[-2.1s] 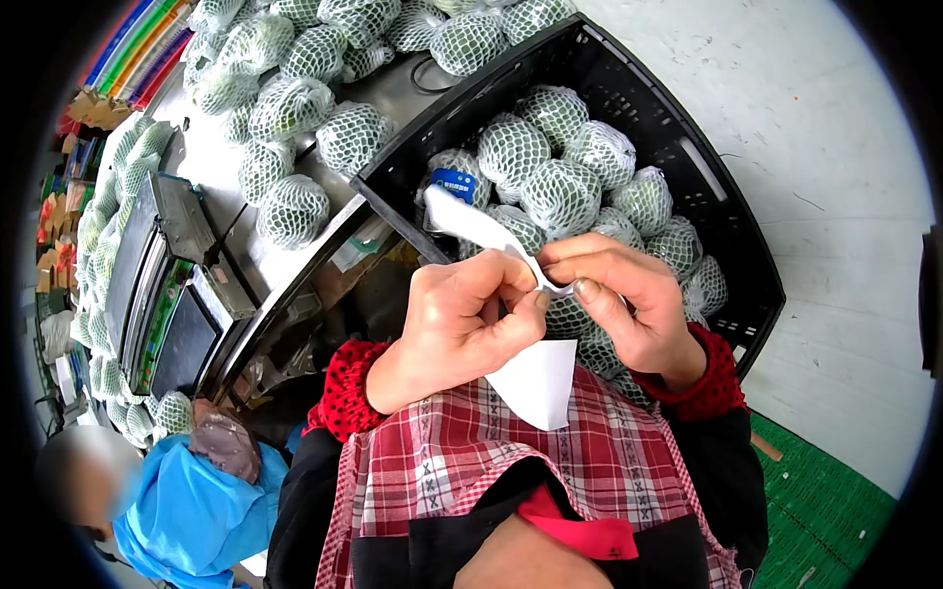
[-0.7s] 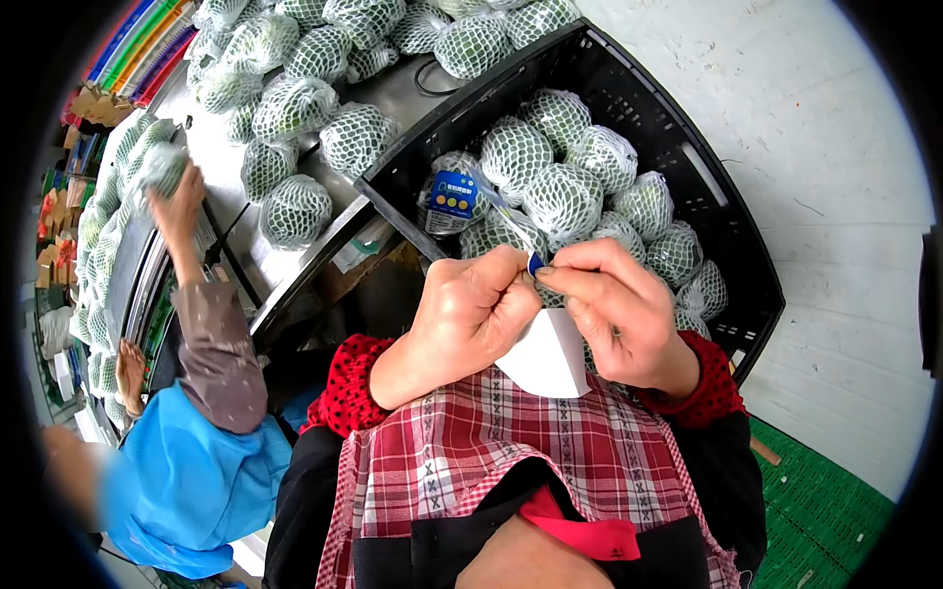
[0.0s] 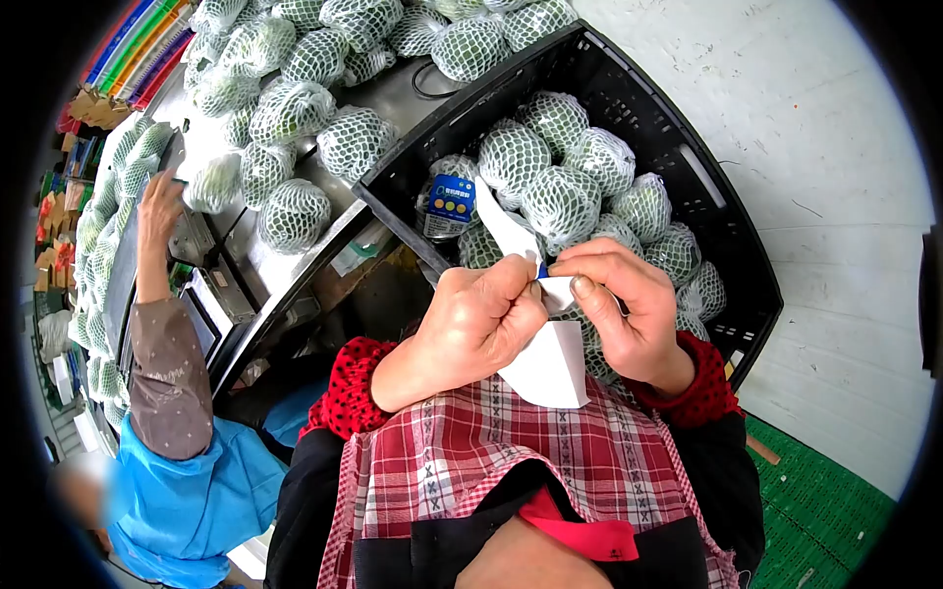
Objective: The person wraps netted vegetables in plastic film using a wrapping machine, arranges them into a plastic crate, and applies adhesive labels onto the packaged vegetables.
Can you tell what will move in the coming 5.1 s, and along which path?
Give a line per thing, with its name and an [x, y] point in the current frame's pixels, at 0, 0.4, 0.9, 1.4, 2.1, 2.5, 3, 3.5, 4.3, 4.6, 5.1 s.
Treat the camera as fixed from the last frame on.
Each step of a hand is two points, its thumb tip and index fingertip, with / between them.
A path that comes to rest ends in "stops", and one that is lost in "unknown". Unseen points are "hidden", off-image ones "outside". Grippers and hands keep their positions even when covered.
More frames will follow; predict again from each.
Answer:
strip of blue labels on white backing: [539, 348] [543, 346] [541, 338] [537, 344] [479, 264] [481, 299] [484, 345] [487, 391] [451, 366] [438, 356] [493, 443]
scrap of white backing paper: [560, 293] [579, 287] [563, 280] [564, 290] [678, 162] hidden hidden hidden hidden hidden hidden
blue and white label: hidden hidden hidden hidden hidden [380, 275] [416, 341] [458, 346] [501, 364] [596, 210] [585, 186]
blue and white label: hidden hidden hidden hidden [400, 200] [374, 198] [382, 236] [390, 273] [424, 238] [414, 230] [508, 340]
left hand: [534, 291]/[527, 295] [520, 280]/[528, 290] [547, 289]/[530, 278] [541, 292]/[520, 300] [427, 200]/[452, 213] [468, 223]/[453, 189] [482, 314]/[495, 264] [516, 336]/[540, 280] [458, 266]/[444, 203] [451, 315]/[403, 231] [520, 433]/[525, 374]
right hand: [577, 280]/[562, 270] [590, 274]/[570, 270] [582, 280]/[562, 262] [587, 278]/[566, 267] [712, 160]/[695, 133] [438, 334]/[381, 298] [444, 342]/[429, 319] [466, 314]/[429, 285] [489, 360]/[497, 342] [612, 199]/[608, 194] [569, 194]/[599, 162]

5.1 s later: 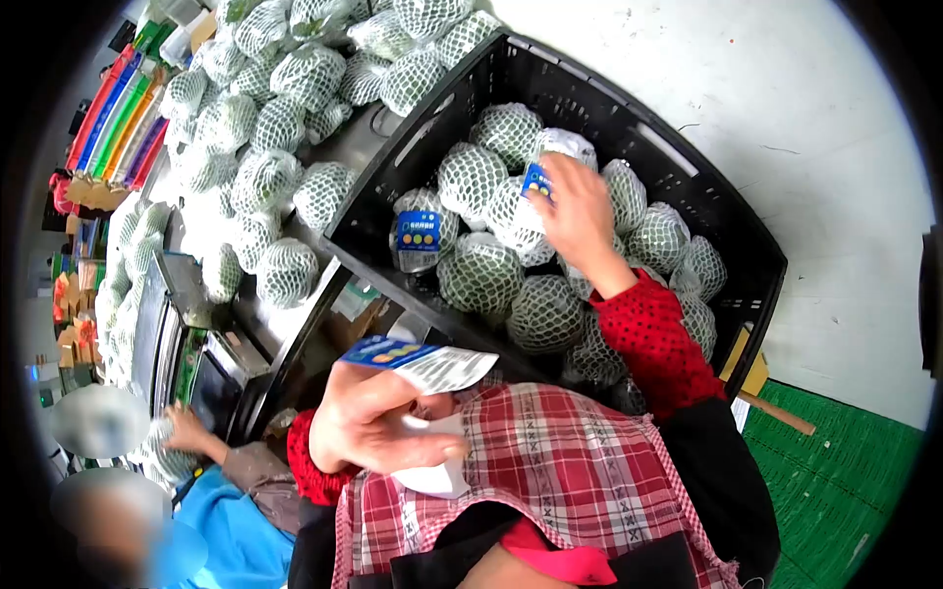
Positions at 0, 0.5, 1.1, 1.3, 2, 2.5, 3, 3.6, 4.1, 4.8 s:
strip of blue labels on white backing: [432, 459] [463, 518] [435, 443] [436, 440] [315, 292] [368, 196] [318, 332] [419, 340] [434, 282] [409, 251]
blue and white label: [420, 361] [478, 427] [510, 147] [480, 156] [485, 165] stops
blue and white label: hidden hidden hidden hidden hidden hidden [325, 351] [425, 318] [513, 117] [506, 129]
blue and white label: hidden hidden hidden hidden hidden hidden hidden hidden [439, 244] [412, 205]
left hand: [462, 449]/[454, 391] [496, 482]/[493, 470] [447, 396]/[432, 337] [454, 395]/[447, 352] [267, 222]/[252, 208] [390, 364]/[390, 328] [281, 313]/[299, 283] [435, 325]/[412, 299] [427, 330]/[420, 315] [408, 296]/[405, 295]
right hand: [524, 202]/[549, 163] [434, 425]/[405, 399] [520, 140]/[523, 137] [486, 152]/[491, 151] [413, 187]/[431, 147] [417, 7]/outside [342, 353]/[291, 302] [434, 308]/[412, 275] [507, 114]/[511, 90] [509, 140]/[489, 95]

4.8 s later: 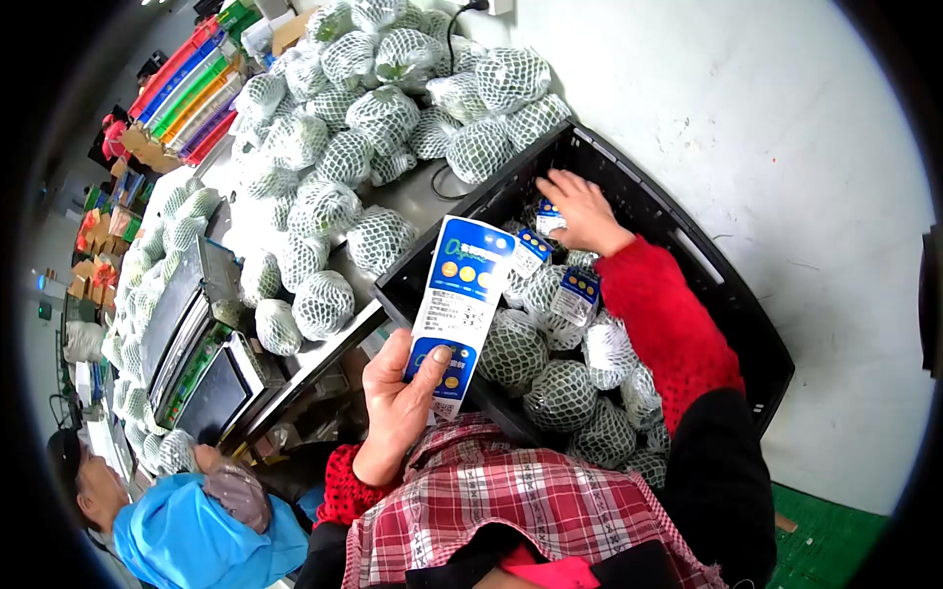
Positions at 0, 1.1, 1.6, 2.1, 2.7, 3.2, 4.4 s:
strip of blue labels on white backing: [454, 314] [535, 359] [536, 349] [596, 373] [581, 381] [577, 371] [596, 391]
blue and white label: [464, 277] [619, 263] [608, 258] stops
blue and white label: hidden [540, 337] [546, 326] [670, 296] [672, 298] [645, 294] [638, 291]
blue and white label: hidden hidden hidden [618, 353] [600, 362] [599, 347] [670, 330]
left hand: [446, 350]/[443, 349] [529, 393]/[524, 382] [525, 380]/[526, 359] [551, 413]/[539, 406] [570, 409]/[574, 395] [573, 394]/[574, 377] [582, 415]/[574, 405]
right hand: [550, 226]/[541, 182] [616, 268]/[627, 238] [593, 308]/[588, 268] [699, 280]/[694, 273] [683, 293]/[686, 282] [637, 314]/[655, 279] [662, 346]/[678, 316]

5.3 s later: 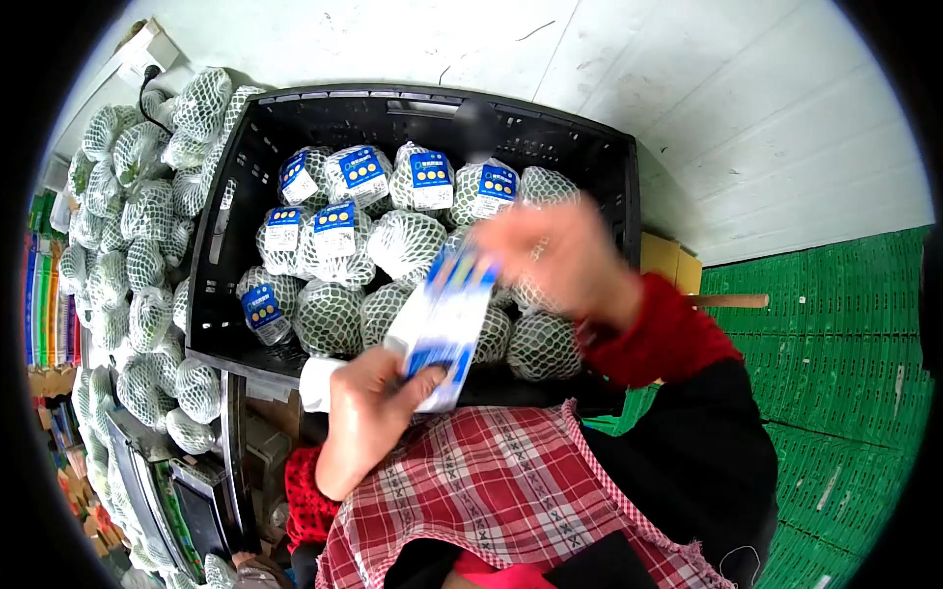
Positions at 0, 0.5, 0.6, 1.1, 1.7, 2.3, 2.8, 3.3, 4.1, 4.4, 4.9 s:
strip of blue labels on white backing: [439, 339] [313, 380] [311, 381] [345, 365] [375, 353] [362, 350] [410, 367] [388, 347] [461, 360] [439, 356] [436, 373]
blue and white label: [457, 287] [556, 193] stops
blue and white label: hidden [307, 354] [309, 355] [361, 335] [424, 236] [415, 239] stops
blue and white label: hidden hidden hidden hidden [379, 324] [368, 311] [479, 224] [489, 252] stops
blue and white label: hidden hidden hidden hidden hidden hidden [419, 344] [394, 320] [521, 259] [551, 260] [545, 264]
blue and white label: hidden hidden hidden hidden hidden hidden hidden hidden [470, 350] [452, 343] [455, 355]
left hand: [432, 378]/[415, 371] [307, 431]/[300, 422] [308, 436]/[295, 415] [340, 403]/[329, 391] [365, 406]/[354, 415] [353, 405]/[342, 397] [402, 411]/[375, 426] [385, 391]/[372, 380] [458, 408]/[446, 397] [436, 392]/[423, 387] [435, 386]/[432, 368]
right hand: [488, 256]/[477, 243] [562, 191]/[568, 170] [557, 208]/[561, 189] [378, 337]/[364, 304] [419, 231]/[422, 209] [380, 302]/[365, 277] [497, 199]/[495, 191] [497, 271]/[484, 227] [552, 234]/[553, 217] [555, 261]/[559, 206] [478, 360]/[464, 337]

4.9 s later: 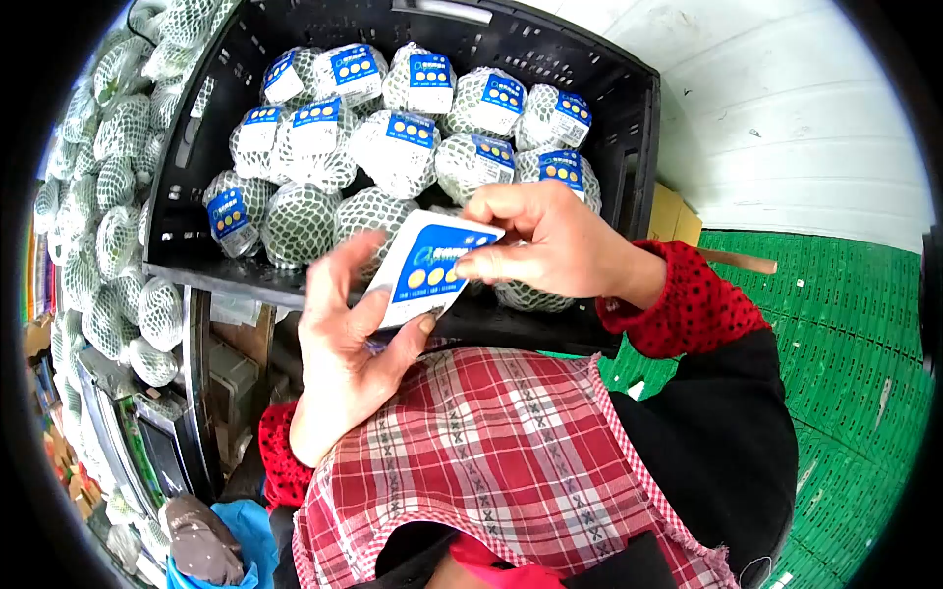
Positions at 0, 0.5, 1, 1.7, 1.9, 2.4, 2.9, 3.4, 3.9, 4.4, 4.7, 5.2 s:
strip of blue labels on white backing: [415, 287] [391, 281] [361, 279] [397, 336] [373, 314] [344, 318] [378, 319] [347, 344] [340, 331] [315, 343] [315, 361] [347, 351]
blue and white label: [441, 268] [546, 273] [534, 295] [558, 296] stops
blue and white label: hidden [401, 252] [359, 245] [392, 318] [457, 145] [451, 256] [474, 267] stops
blue and white label: hidden hidden hidden hidden [369, 292] [336, 301] [373, 326] [381, 198] [373, 245] [399, 249] stops
blue and white label: hidden hidden hidden hidden hidden hidden hidden [337, 327] [331, 311] [322, 364] [295, 365] [308, 223]
left hand: [412, 305]/[410, 279] [398, 328]/[388, 308] [373, 329]/[361, 295] [402, 338]/[396, 317] [373, 352]/[367, 336] [351, 354]/[340, 323] [387, 380]/[378, 361] [347, 382]/[344, 374] [337, 369]/[323, 347] [336, 389]/[317, 376] [305, 373]/[286, 359] [319, 396]/[320, 403]
right hand: [470, 275]/[456, 245] [546, 266]/[543, 234] [539, 285]/[525, 265] [414, 307]/[404, 290] [481, 116]/[480, 102] [474, 282]/[447, 249] [377, 300]/[348, 246] [384, 188]/[386, 172] [388, 263]/[376, 226] [323, 355]/[296, 325] [306, 360]/[280, 343] [298, 219]/[305, 193]

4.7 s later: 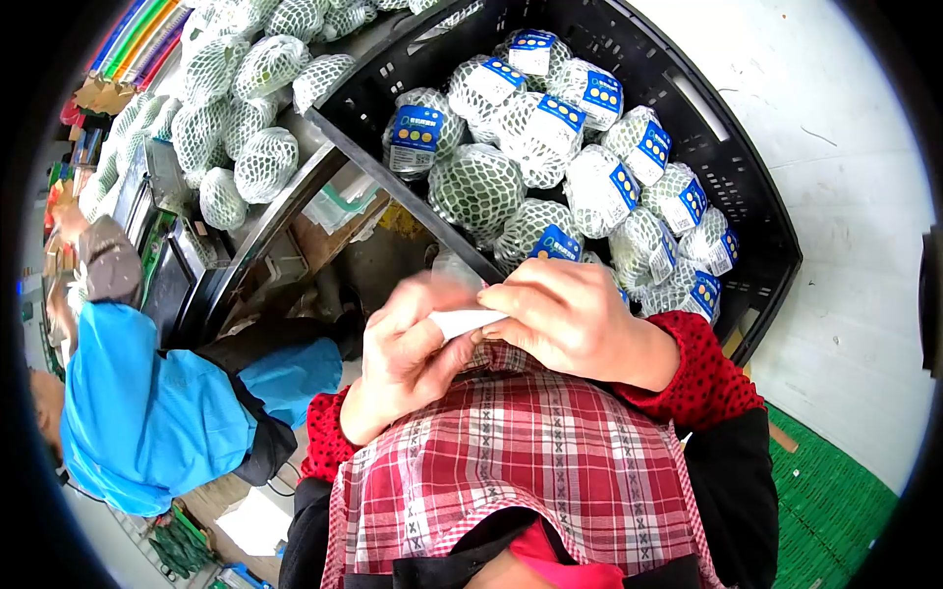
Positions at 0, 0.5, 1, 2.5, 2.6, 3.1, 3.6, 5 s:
strip of blue labels on white backing: [463, 321] [475, 325] [416, 284] [362, 228] stops
blue and white label: [469, 320] [502, 196] [498, 205] stops
sheet of small stickers: [687, 423] [687, 423] [687, 423] [687, 423] [697, 422] [699, 425] [687, 443] [695, 437]
left hand: [479, 333]/[476, 313] [454, 355]/[442, 360] [382, 326]/[375, 311] [599, 446]/[587, 440] [620, 484]/[623, 474] [666, 421]/[652, 407] [668, 417]/[668, 402] [691, 436]/[683, 434]
right hand: [497, 325]/[494, 298] [505, 189]/[519, 171] [447, 220]/[441, 151] [661, 422]/[678, 431] [656, 411]/[674, 416] [664, 425]/[672, 427] [652, 462]/[658, 462] [668, 480]/[669, 483]

